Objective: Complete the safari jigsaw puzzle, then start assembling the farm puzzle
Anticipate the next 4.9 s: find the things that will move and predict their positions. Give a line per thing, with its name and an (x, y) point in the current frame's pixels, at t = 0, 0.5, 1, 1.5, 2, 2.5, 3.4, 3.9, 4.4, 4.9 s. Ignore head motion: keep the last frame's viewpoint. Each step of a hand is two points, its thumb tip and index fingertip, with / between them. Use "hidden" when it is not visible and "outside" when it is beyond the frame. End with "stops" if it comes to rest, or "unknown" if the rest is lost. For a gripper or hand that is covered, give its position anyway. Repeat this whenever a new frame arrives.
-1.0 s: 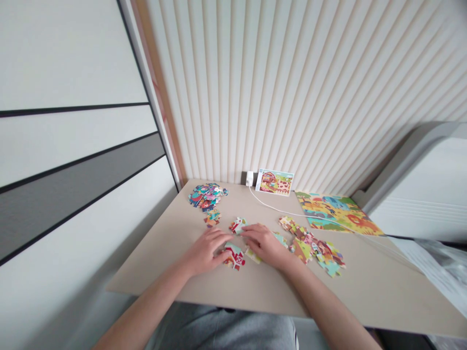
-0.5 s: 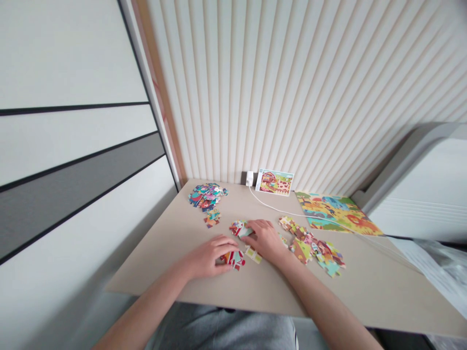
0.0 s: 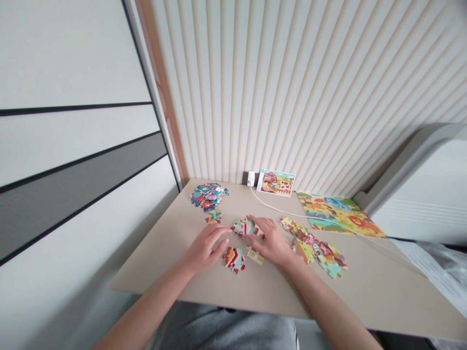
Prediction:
red puzzle piece: hidden hidden (238, 226) (244, 230) (234, 234) (214, 223) (192, 238) stops
left hand: (226, 242)/(233, 234) (225, 239)/(229, 234) (221, 233)/(226, 230) (229, 243)/(233, 235) (231, 245)/(232, 226) (214, 230)/(211, 221) (192, 246)/(196, 231) (199, 253)/(204, 235) (229, 261)/(224, 224) (228, 262)/(231, 231)
right hand: (248, 239)/(246, 219) (246, 239)/(244, 234) (240, 249)/(235, 235) (248, 238)/(245, 228) (240, 244)/(238, 227) (241, 241)/(244, 228) (246, 239)/(246, 229) (249, 240)/(247, 225) (240, 259)/(238, 233) (235, 263)/(229, 239)

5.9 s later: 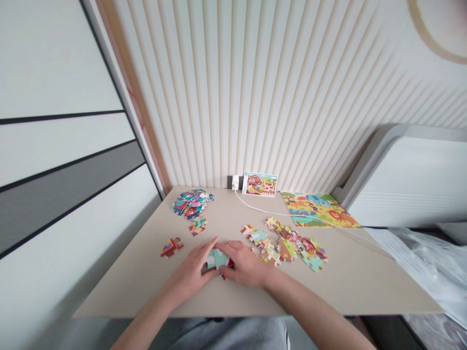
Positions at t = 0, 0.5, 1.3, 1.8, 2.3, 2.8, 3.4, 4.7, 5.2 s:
stack of farm puzzle pieces: (219, 260) (222, 260) (226, 263) (223, 268) (224, 268) (225, 266) (231, 267) (218, 263) (216, 261)
pink and brown puzzle piece: hidden hidden hidden (259, 235) (259, 235) (259, 235) (264, 234) (235, 249) (221, 259)
left hand: (214, 267)/(217, 239) (214, 269)/(219, 239) (216, 276)/(221, 242) (212, 274)/(219, 241) (218, 283)/(221, 243) (215, 277)/(221, 243) (224, 280)/(229, 247) (220, 278)/(218, 240) (217, 266)/(215, 254)
right hand: (221, 273)/(213, 245) (253, 238)/(253, 227) (264, 237)/(258, 223) (226, 281)/(215, 265) (226, 269)/(216, 257) (224, 272)/(217, 251) (263, 241)/(259, 228) (236, 259)/(230, 240) (224, 278)/(220, 250)

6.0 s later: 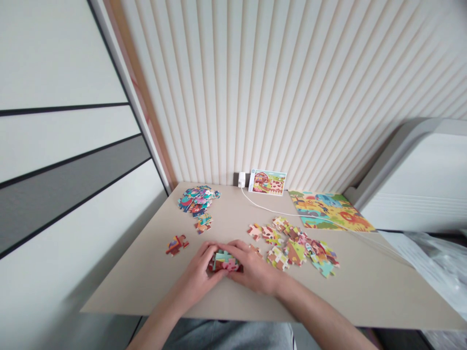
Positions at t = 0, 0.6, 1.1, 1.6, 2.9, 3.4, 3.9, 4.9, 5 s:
stack of farm puzzle pieces: (225, 262) (225, 258) (222, 266) (363, 259) (359, 258) (359, 258) (359, 258) (356, 255) (352, 255)
yellow and brown checkered puzzle piece: (252, 255) (252, 255) (252, 255) (252, 255) (301, 256) (363, 259) hidden hidden hidden
left hand: (221, 267)/(223, 250) (218, 268)/(226, 242) (220, 265)/(214, 234) (222, 269)/(230, 257) (223, 269)/(230, 262) stops
right hand: (229, 275)/(218, 245) (229, 276)/(228, 233) (233, 269)/(222, 260) (359, 254)/(366, 247) (298, 274)/(297, 257) (355, 259)/(359, 252) (271, 275)/(264, 262) (347, 254)/(353, 251) (343, 255)/(348, 250)

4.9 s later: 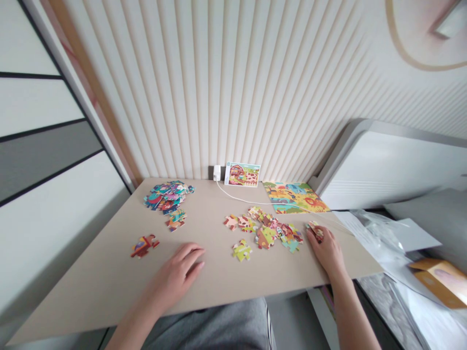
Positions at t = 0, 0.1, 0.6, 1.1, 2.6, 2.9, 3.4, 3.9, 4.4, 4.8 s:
stack of farm puzzle pieces: (315, 231) (313, 232) (292, 237) (297, 234) (306, 234) stops
green and brown puzzle piece: (266, 236) (266, 236) (266, 236) (266, 236) (266, 236) (254, 235) (244, 238) (222, 256) (205, 266) hidden
yellow-green puzzle piece: (242, 250) (242, 250) (242, 250) (242, 250) (242, 250) (242, 250) (242, 250) (236, 250) (233, 250) (209, 263)
left hand: (200, 262)/(206, 254) (199, 262)/(206, 254) (199, 262)/(206, 254) (200, 263)/(206, 254) (199, 263)/(206, 254) (200, 262)/(206, 254) (200, 263)/(206, 253) (203, 275)/(221, 263) (206, 274)/(216, 255) (207, 280)/(212, 243)
right hand: (309, 232)/(313, 229) (306, 233)/(310, 229) (289, 240)/(290, 231) (294, 237)/(297, 228) (271, 257)/(270, 245) (256, 248)/(254, 236) (247, 255)/(246, 239) (239, 259)/(237, 245) (241, 257)/(238, 241) (223, 270)/(221, 250)

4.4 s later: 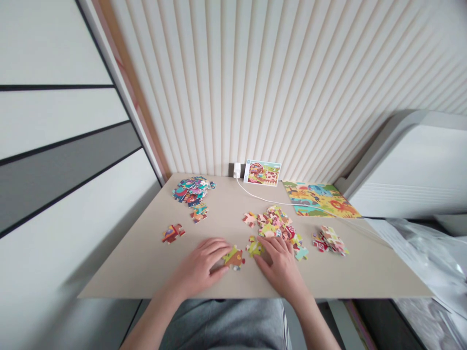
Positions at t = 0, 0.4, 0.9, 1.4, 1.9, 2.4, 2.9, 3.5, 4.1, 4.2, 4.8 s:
yellow-green puzzle piece: (254, 247) (231, 256) (231, 263) (219, 257) (172, 237) (169, 237) stops
pale pink puzzle piece: (250, 219) (250, 219) (250, 219) (250, 218) (235, 234) (235, 233) (232, 239) stops
orange and teal puzzle piece: (198, 213) (198, 213) (198, 213) (198, 213) (198, 213) (201, 205) (201, 202) (202, 203) (207, 209) (206, 209) (207, 206)
left hand: (226, 266)/(235, 249) (226, 271)/(232, 238) (226, 273)/(237, 254) (214, 261)/(221, 245) (176, 243)/(176, 226) (208, 223)/(210, 215) (215, 226)/(219, 213) (211, 217)/(213, 212) (208, 221)/(208, 213) (207, 219)/(205, 210) (205, 213)/(203, 206)
right hand: (259, 255)/(257, 239) (243, 265)/(241, 245) (249, 258)/(244, 249) (251, 232)/(247, 227) (241, 243)/(238, 238) (242, 242)/(236, 238) (237, 247)/(234, 236) (238, 247)/(234, 240) stops

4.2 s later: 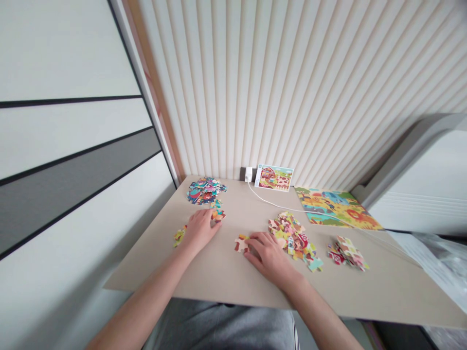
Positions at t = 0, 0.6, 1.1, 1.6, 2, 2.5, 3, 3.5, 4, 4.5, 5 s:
pale pink puzzle piece: (242, 243) (242, 243) (242, 243) (241, 244) (238, 233) (188, 233) (188, 234) (192, 234) (199, 239) (246, 274) (239, 260)
orange and teal puzzle piece: (217, 212) (218, 208) (213, 203) stops
yellow-green and pink puzzle piece: hidden hidden hidden hidden hidden (278, 239) (276, 241) (248, 256) (244, 252) (244, 257) (241, 251)
left hand: (218, 222)/(216, 212) (216, 216)/(215, 209) (234, 234)/(236, 223) (238, 253)/(242, 236) (236, 244)/(238, 229) (189, 239)/(180, 223) (194, 243)/(179, 222) (191, 243)/(187, 231) (196, 247)/(194, 231) (241, 286)/(242, 259) (238, 274)/(240, 250)
right hand: (248, 253)/(245, 245) (248, 252)/(245, 245) (248, 253)/(244, 240) (249, 253)/(244, 240) (257, 246)/(251, 238) (276, 255)/(274, 246) (276, 251)/(278, 239) (253, 265)/(252, 247) (248, 263)/(249, 243) (256, 276)/(251, 262) (246, 261)/(242, 246)

